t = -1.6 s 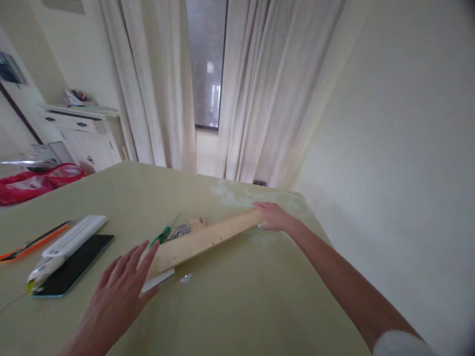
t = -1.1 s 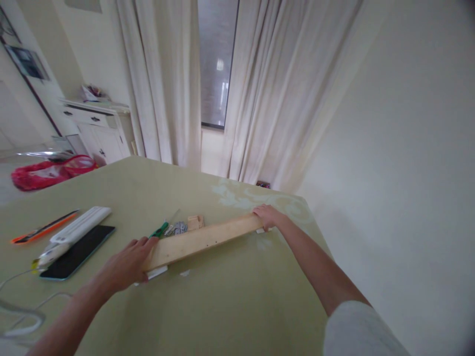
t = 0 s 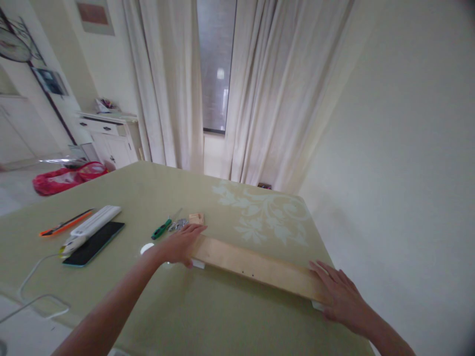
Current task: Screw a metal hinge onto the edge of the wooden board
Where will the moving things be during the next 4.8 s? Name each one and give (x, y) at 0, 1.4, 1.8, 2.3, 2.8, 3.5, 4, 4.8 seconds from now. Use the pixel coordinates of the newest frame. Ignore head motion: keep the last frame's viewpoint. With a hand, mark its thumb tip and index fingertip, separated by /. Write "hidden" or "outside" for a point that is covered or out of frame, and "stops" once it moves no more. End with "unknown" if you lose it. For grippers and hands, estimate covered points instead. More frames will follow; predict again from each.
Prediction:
small metal hinge: hidden hidden (179, 224) (231, 243) (246, 271) (251, 275) stops
left hand: (193, 260)/(205, 230) (174, 230)/(173, 236) (181, 222)/(181, 223) (223, 246)/(224, 247) (235, 273)/(242, 273) (238, 285)/(248, 280) (239, 281)/(247, 278) (237, 280)/(244, 279)
right hand: (326, 307)/(309, 268) (260, 328)/(253, 322) (260, 324)/(253, 317) (258, 323)/(252, 318) (255, 324)/(249, 317) (256, 324)/(249, 317) (256, 305)/(251, 303) (249, 285)/(244, 293)

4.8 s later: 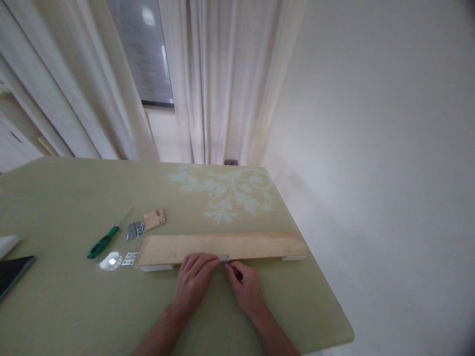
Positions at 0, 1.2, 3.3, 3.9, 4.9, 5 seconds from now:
green-handled screwdriver: (111, 234) (111, 234) (103, 228) (257, 296) (240, 302) (240, 304)
small metal screw: hidden hidden hidden hidden (115, 231) (125, 228)
left hand: (213, 266)/(220, 262) (215, 264)/(220, 262) (97, 232)/(93, 244) (196, 274)/(201, 258) (116, 231)/(116, 235) (122, 228)/(123, 228)
right hand: (226, 265)/(223, 272) (226, 263)/(224, 273) (224, 266)/(229, 284) (244, 298)/(235, 285) (225, 307)/(222, 298) (225, 308)/(220, 299)

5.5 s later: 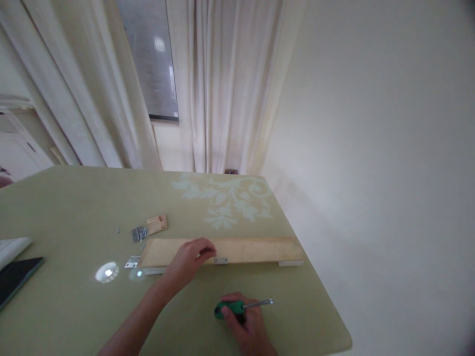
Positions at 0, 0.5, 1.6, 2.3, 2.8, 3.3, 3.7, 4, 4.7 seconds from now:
green-handled screwdriver: (239, 308) (237, 308) (236, 302) (232, 298) (236, 290) (238, 282) (238, 275) (248, 279) (232, 242)
left hand: (214, 251)/(214, 255) (215, 253)/(218, 255) (215, 261)/(219, 261) (214, 262)/(219, 253) (215, 259)/(220, 249) (215, 256)/(218, 245) (217, 257)/(218, 246) (215, 255)/(216, 249) (217, 250)/(219, 247)
right hand: (223, 309)/(220, 303) (222, 309)/(218, 303) (222, 306)/(218, 301) (221, 305)/(219, 299) (228, 289)/(229, 297) (234, 283)/(232, 292) (240, 283)/(242, 271) (255, 281)/(261, 275) (228, 227)/(236, 225)

